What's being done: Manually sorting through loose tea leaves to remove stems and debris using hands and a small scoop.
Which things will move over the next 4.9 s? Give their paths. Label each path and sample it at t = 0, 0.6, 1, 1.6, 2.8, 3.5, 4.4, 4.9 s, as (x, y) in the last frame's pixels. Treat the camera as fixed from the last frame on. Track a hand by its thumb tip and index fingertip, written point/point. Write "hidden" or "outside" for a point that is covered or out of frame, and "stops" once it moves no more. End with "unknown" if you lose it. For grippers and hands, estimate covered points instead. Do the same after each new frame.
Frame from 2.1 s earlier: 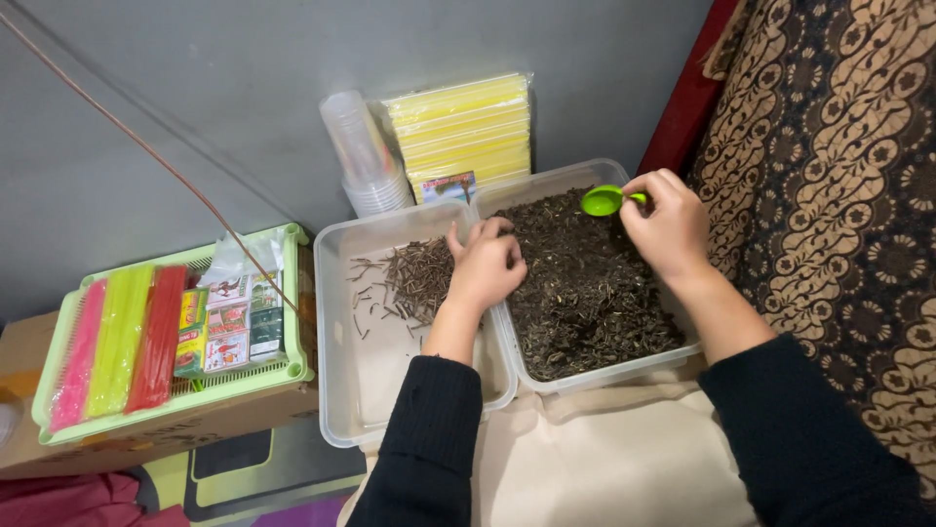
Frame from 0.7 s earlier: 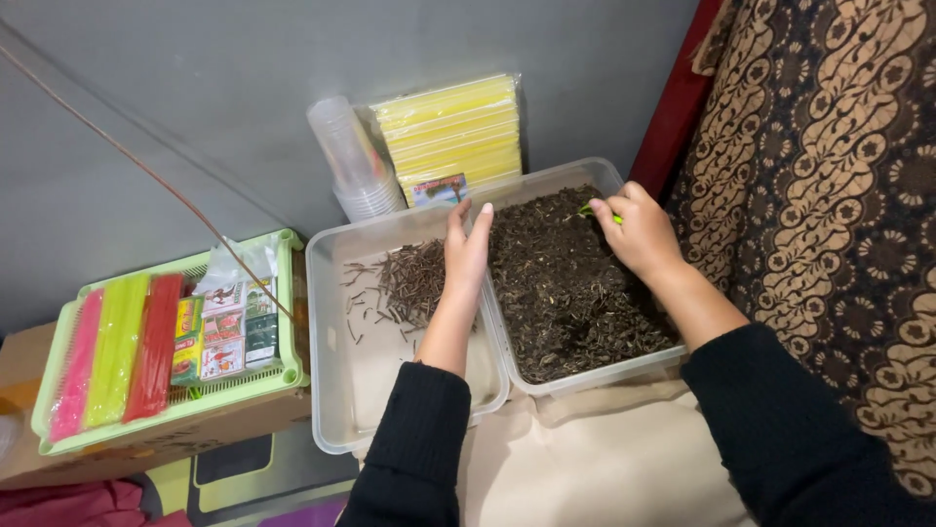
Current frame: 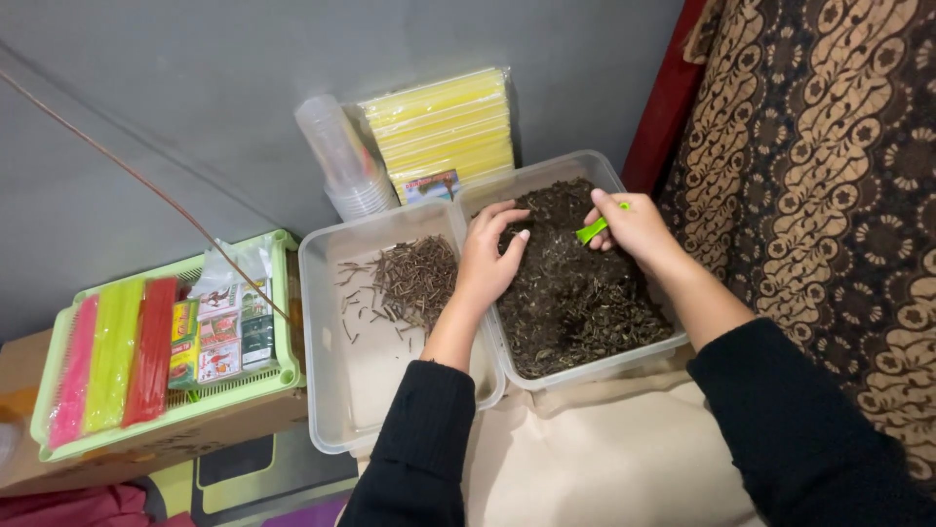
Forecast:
green plastic spoon: (592, 230) (585, 228) (585, 227) (583, 230) (582, 231) (577, 246) (556, 253) (556, 260)
left hand: (524, 234)/(529, 213) (554, 276)/(546, 220) (550, 267)/(543, 228) (553, 274)/(543, 229) (528, 234)/(524, 244) (482, 207)/(487, 213) (525, 266)/(521, 254) (522, 295)/(526, 275)
right hand: (594, 192)/(586, 218) (597, 190)/(592, 212) (598, 190)/(592, 210) (595, 190)/(589, 211) (594, 194)/(591, 213) (580, 206)/(577, 227) (558, 244)/(556, 235) (560, 273)/(563, 265)

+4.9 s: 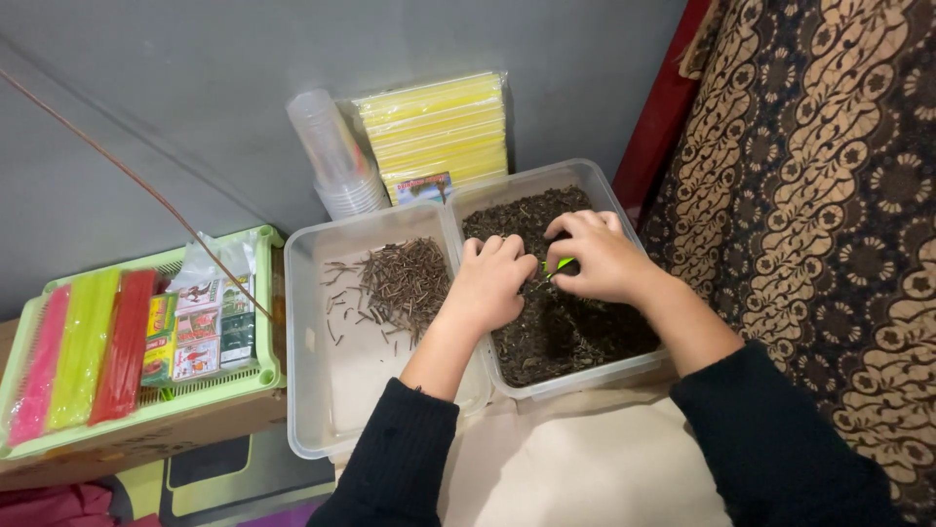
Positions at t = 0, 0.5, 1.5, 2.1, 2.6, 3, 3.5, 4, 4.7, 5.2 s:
left hand: (516, 301)/(521, 281) (517, 295)/(518, 286) (443, 248)/(440, 248) (505, 256)/(501, 254) (521, 262)/(524, 264) (424, 252)/(421, 251) (427, 279)/(426, 280) (518, 267)/(518, 259) (505, 257)/(509, 244) (526, 262)/(518, 251)
right hand: (555, 281)/(558, 272) (554, 284)/(556, 279) (539, 291)/(539, 285) (541, 268)/(536, 265) (542, 263)/(536, 256) (540, 301)/(528, 288) (539, 295)/(539, 293) (537, 273)/(531, 274) (552, 255)/(559, 247) (569, 256)/(569, 252)

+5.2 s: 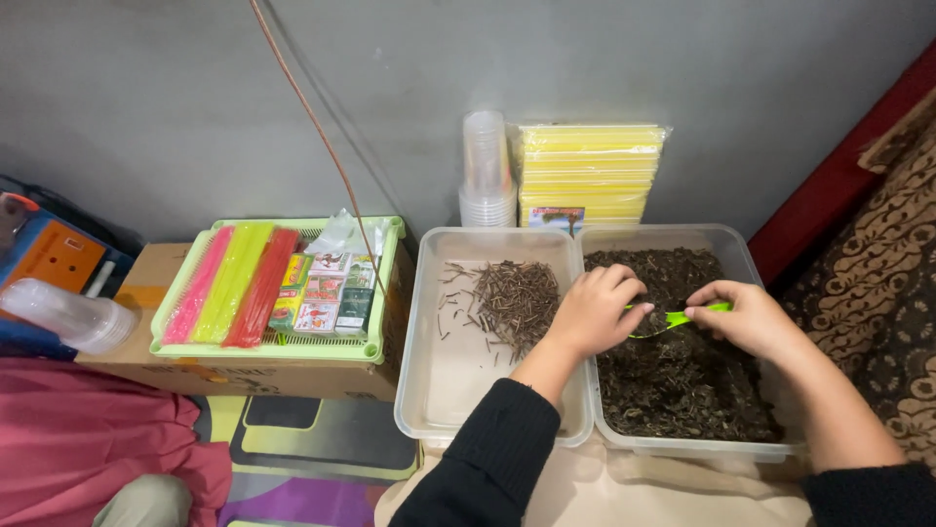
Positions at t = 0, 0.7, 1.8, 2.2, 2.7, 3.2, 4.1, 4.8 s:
green plastic spoon: (676, 318) (670, 291) (718, 258) (710, 261) (698, 267) (702, 271) (719, 283) (710, 278)
left hand: (649, 307)/(641, 295) (654, 318)/(654, 287) (652, 315)/(651, 279) (651, 315)/(651, 277) (651, 313)/(652, 276) (650, 312)/(650, 276) (642, 301)/(647, 266) (648, 315)/(652, 273)
right hand: (688, 313)/(688, 309) (684, 287)/(673, 286) (724, 279)/(714, 264) (712, 282)/(711, 265) (700, 284)/(698, 264) (711, 277)/(708, 277) (745, 260)/(721, 272) (720, 262)/(700, 269)

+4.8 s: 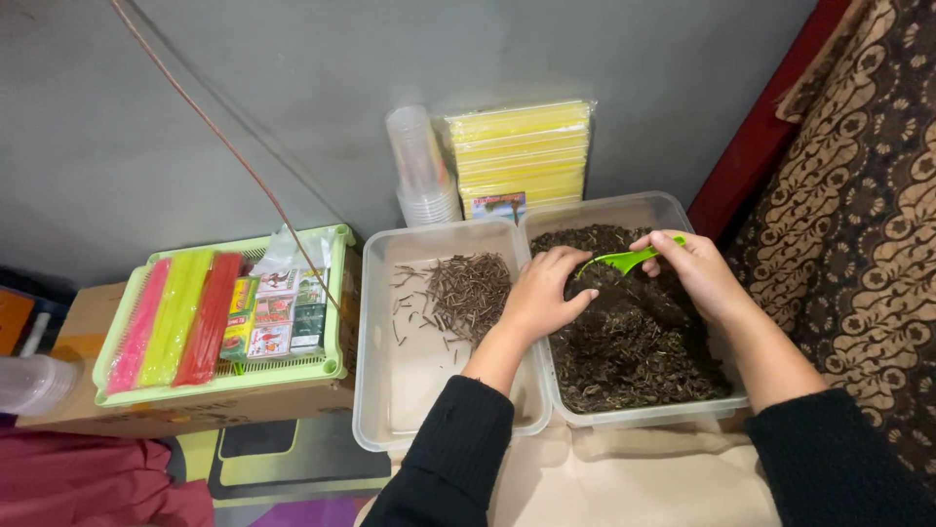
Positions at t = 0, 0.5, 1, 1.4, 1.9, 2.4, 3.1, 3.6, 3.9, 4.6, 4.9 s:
green plastic spoon: (629, 259) (657, 227) (648, 244) (626, 254) (596, 267) (649, 239) (644, 257) (596, 265) (569, 281) (576, 276) (584, 295)
left hand: (592, 295)/(591, 254) (591, 292)/(591, 255) (588, 294)/(590, 256) (588, 294)/(590, 258) (566, 258)/(563, 226) (551, 274)/(564, 227) (529, 256)/(528, 224) (523, 240)/(520, 223) (521, 238)/(520, 222) (533, 271)/(541, 256) (532, 268)/(546, 255)
right hand: (654, 234)/(637, 243) (657, 242)/(651, 226) (644, 260)/(638, 245) (661, 264)/(679, 287) (602, 278)/(600, 267) (654, 239)/(650, 234) (642, 248)/(645, 247) (606, 261)/(596, 253) (578, 281)/(572, 274) (588, 274)/(576, 268) (595, 286)/(582, 284)

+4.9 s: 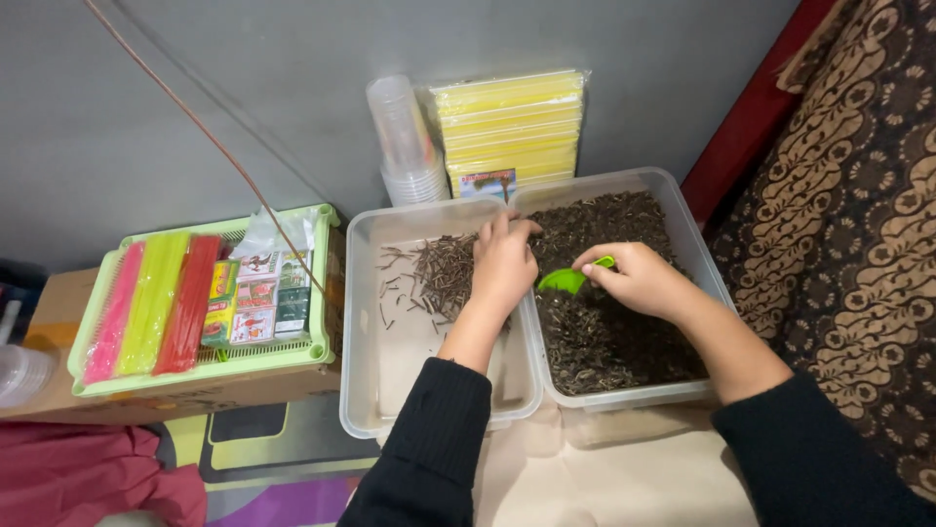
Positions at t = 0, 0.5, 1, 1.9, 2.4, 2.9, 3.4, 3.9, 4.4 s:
green plastic spoon: (576, 275) (606, 260) (616, 242) (612, 237) (607, 244) (606, 243) (615, 212) (572, 303) (640, 245)
left hand: (523, 248)/(537, 233) (547, 246)/(556, 241) (556, 256)/(561, 249) (554, 265)/(555, 252) (560, 261)/(560, 258) (556, 262)/(554, 260) (477, 224)/(474, 217) (484, 224)/(475, 214) (501, 226)/(494, 210)
right hand: (588, 265)/(574, 263) (626, 239)/(617, 242) (642, 214)/(630, 221) (634, 215)/(623, 219) (625, 220)/(613, 225) (623, 222)/(612, 226) (619, 228)/(609, 213) (568, 280)/(570, 285) (645, 221)/(645, 225)

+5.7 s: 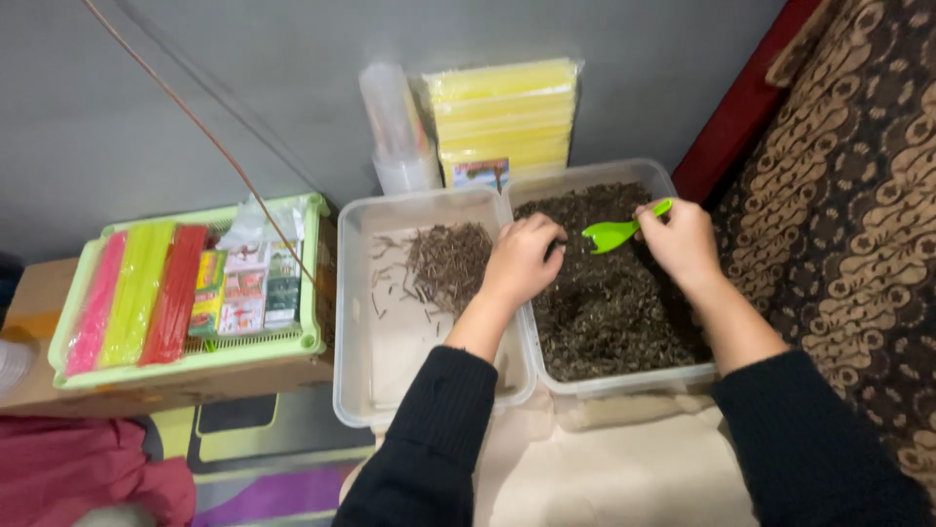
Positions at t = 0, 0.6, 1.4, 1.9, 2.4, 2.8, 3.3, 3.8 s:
green plastic spoon: (624, 230) (627, 216) (617, 225) (616, 222) (619, 220) (615, 222) (615, 223) (621, 197)
right hand: (644, 213)/(640, 213) (642, 209)/(640, 207) (640, 205)/(631, 208) (634, 201)/(624, 208) (639, 198)/(628, 204) (632, 200)/(622, 206) (631, 201)/(621, 207) (635, 199)/(628, 187)

